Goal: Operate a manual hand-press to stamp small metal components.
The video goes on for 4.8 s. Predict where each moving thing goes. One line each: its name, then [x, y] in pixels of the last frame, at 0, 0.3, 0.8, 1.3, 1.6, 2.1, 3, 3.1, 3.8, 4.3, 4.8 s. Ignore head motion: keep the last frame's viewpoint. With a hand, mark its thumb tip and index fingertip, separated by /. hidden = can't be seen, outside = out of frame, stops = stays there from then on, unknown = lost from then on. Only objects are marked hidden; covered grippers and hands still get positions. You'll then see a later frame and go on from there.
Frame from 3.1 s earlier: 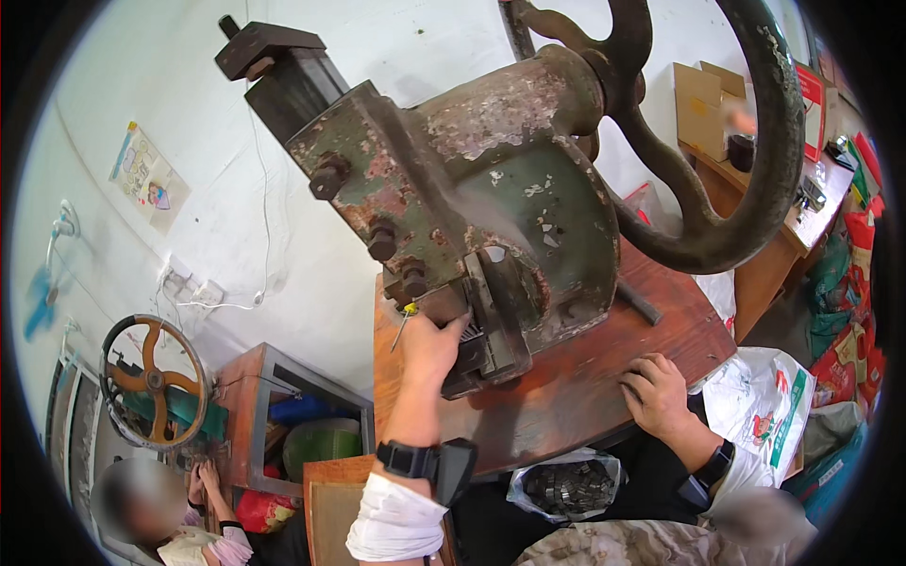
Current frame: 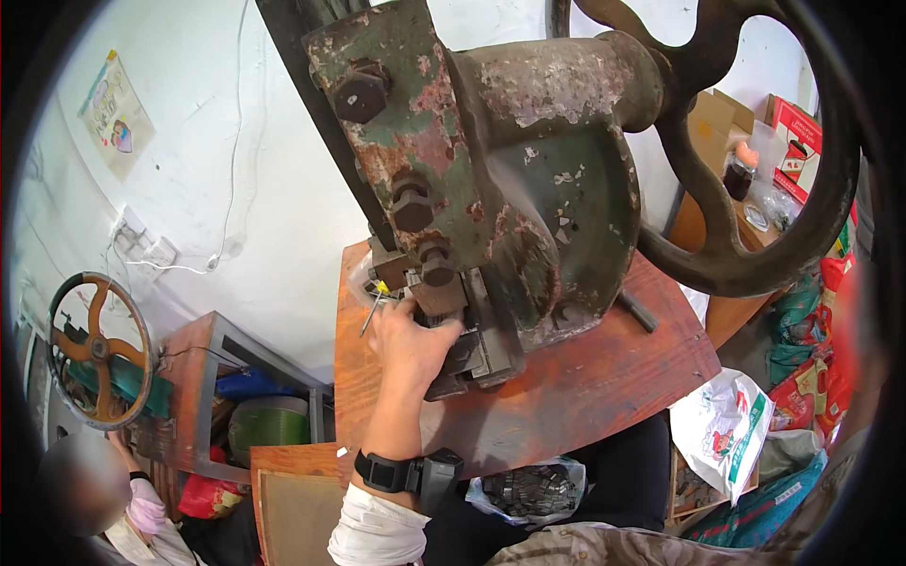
large iron press handwheel: [722, 106] [683, 107] [699, 120] stops
stack of metal strips: [433, 320] [396, 336] [465, 429] [462, 432] [467, 429] [461, 431] [431, 500] [445, 507] [374, 500] hidden hidden
left hand: [463, 319]/[426, 296] [419, 346]/[388, 327] [469, 447]/[439, 416] [466, 448]/[439, 417] [466, 451]/[444, 420] [472, 426]/[443, 415] [388, 483]/[442, 483] [398, 489]/[455, 489] [369, 502]/[353, 501] [384, 505]/[363, 494] [385, 509]/[363, 496]

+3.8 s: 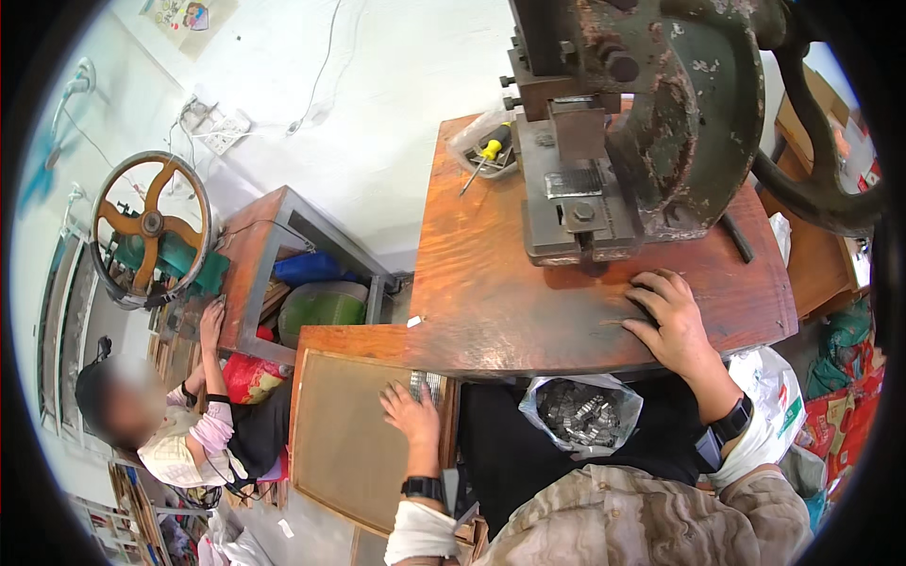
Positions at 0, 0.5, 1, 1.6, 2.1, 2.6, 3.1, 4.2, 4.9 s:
stack of metal strips: [418, 381] [428, 382] [423, 384] [406, 333] [504, 248] [582, 179] stops
left hand: [423, 388]/[406, 385] [437, 395]/[417, 380] [437, 399]/[418, 382] [403, 345]/[397, 327] [575, 173]/[545, 159] [531, 171]/[532, 163] [537, 177]/[539, 165] [553, 176]/[554, 154] [549, 184]/[552, 155]

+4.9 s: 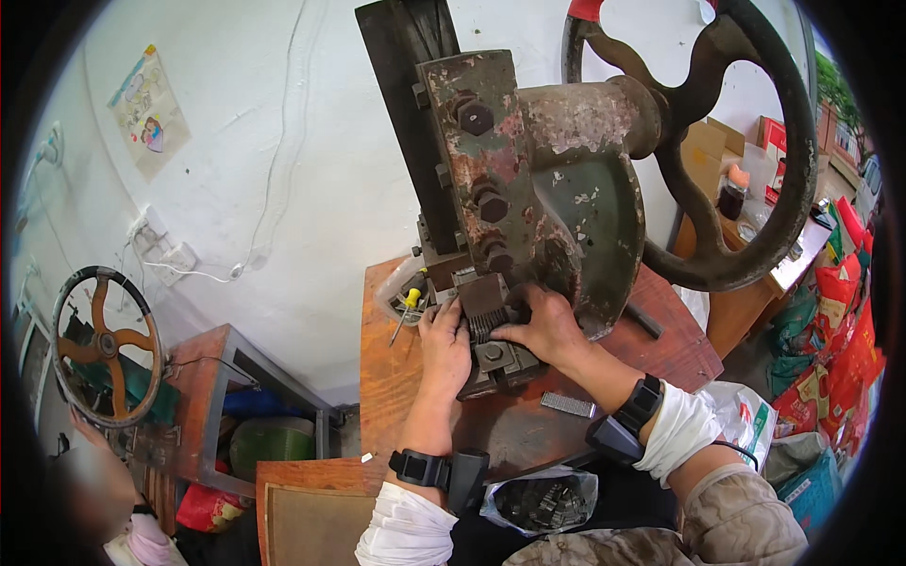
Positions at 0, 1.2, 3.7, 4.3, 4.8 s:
large iron press handwheel: [694, 120] [671, 124] [704, 144] stops
stack of metal strips: [487, 325] [475, 334] [421, 435] [482, 444] [485, 437]
left hand: [464, 325]/[463, 298] [459, 339]/[454, 313] [431, 448]/[404, 432] [487, 466]/[456, 437] [500, 438]/[466, 422]
right hand: [494, 339]/[513, 299] outside [704, 371]/[706, 362] [633, 387]/[635, 377] [629, 390]/[632, 379]

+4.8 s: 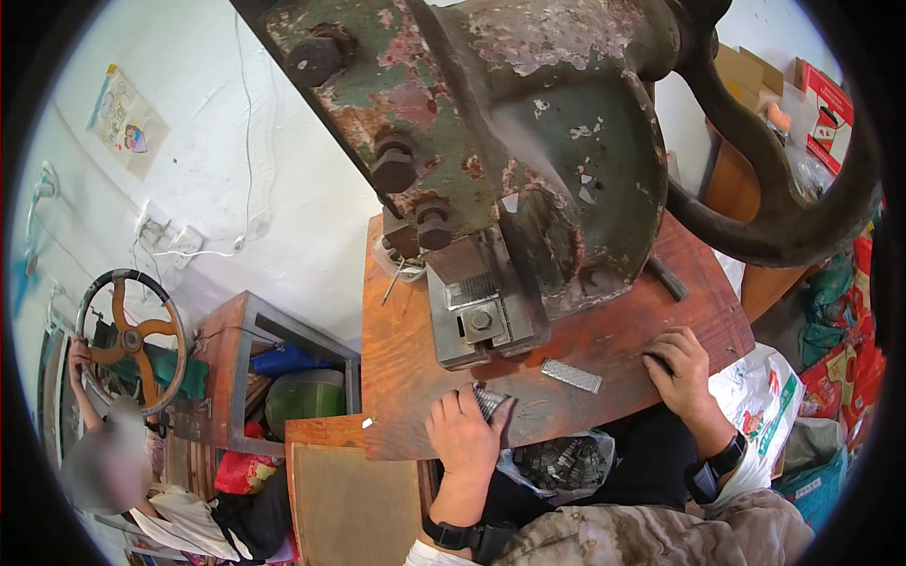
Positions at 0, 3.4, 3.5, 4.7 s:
left hand: [506, 405]/[468, 387] outside outside outside
right hand: [650, 361]/[653, 350] [681, 305]/[680, 294] stops

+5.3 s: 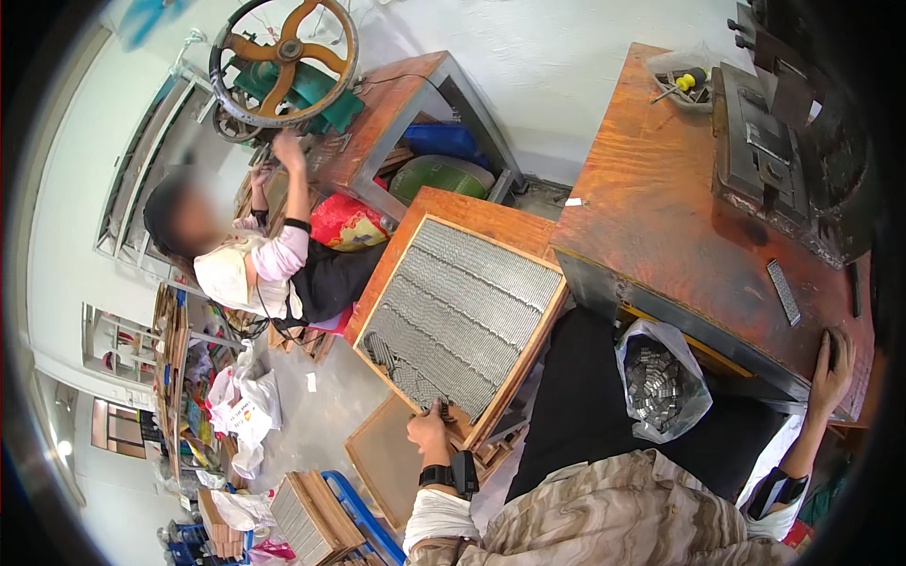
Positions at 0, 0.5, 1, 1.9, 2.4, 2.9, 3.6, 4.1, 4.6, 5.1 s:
single metal strip: [783, 291] [783, 291] [783, 291] [783, 291] [783, 291] [783, 291] [743, 268] hidden hidden hidden
stack of metal strips: [442, 412] [440, 414] [440, 415] [429, 409] [414, 388] [711, 250] [716, 257] [721, 273] stops
left hand: [437, 402]/[433, 415] [436, 401]/[431, 415] [437, 406]/[430, 415] [439, 416]/[421, 421] [418, 377]/[418, 374] [703, 278]/[692, 248] [711, 294]/[709, 244] [702, 297]/[715, 253] [698, 301]/[718, 231] [701, 300]/[716, 246]
right hand: [831, 342]/[834, 332] [831, 343]/[833, 334] [830, 344]/[833, 335] [828, 342]/[831, 332] [814, 339]/[822, 334] [786, 314]/[800, 295] [732, 285]/[733, 265] [723, 306]/[736, 242] [720, 303]/[744, 234] [721, 298]/[734, 237]

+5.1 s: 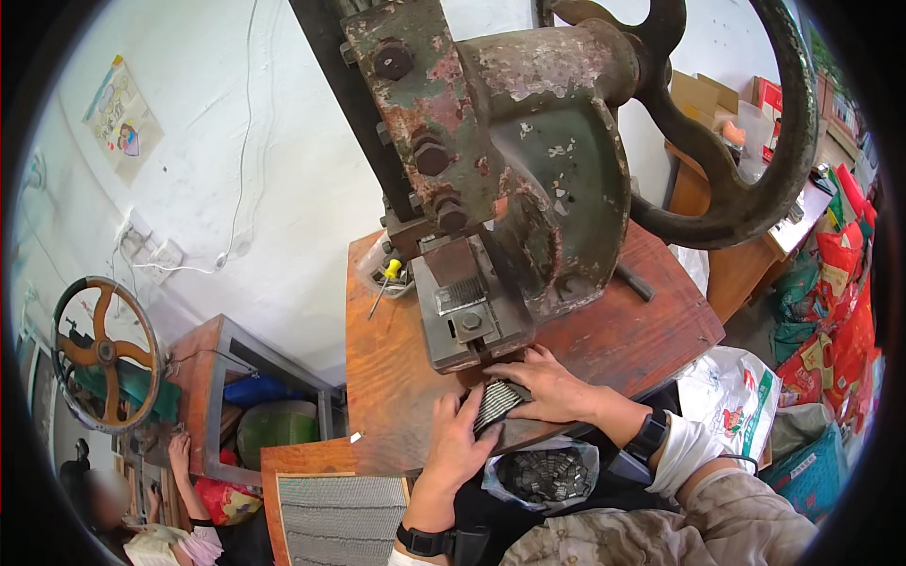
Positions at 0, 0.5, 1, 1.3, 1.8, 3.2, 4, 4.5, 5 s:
stack of metal strips: [498, 403] [490, 407] [486, 405] [492, 404] [393, 381] [461, 303] [467, 296] stops
left hand: [496, 430]/[478, 388] [484, 429]/[460, 387] [472, 432]/[439, 382] [489, 424]/[465, 386] [411, 386]/[383, 370] [439, 297]/[435, 273] stops
right hand: [510, 416]/[488, 370] [508, 419]/[486, 378] [507, 417]/[486, 379] [507, 417]/[487, 378] [523, 419]/[507, 387] [471, 305]/[474, 264] [477, 309]/[483, 262] [477, 304]/[482, 266] [465, 308]/[476, 254]

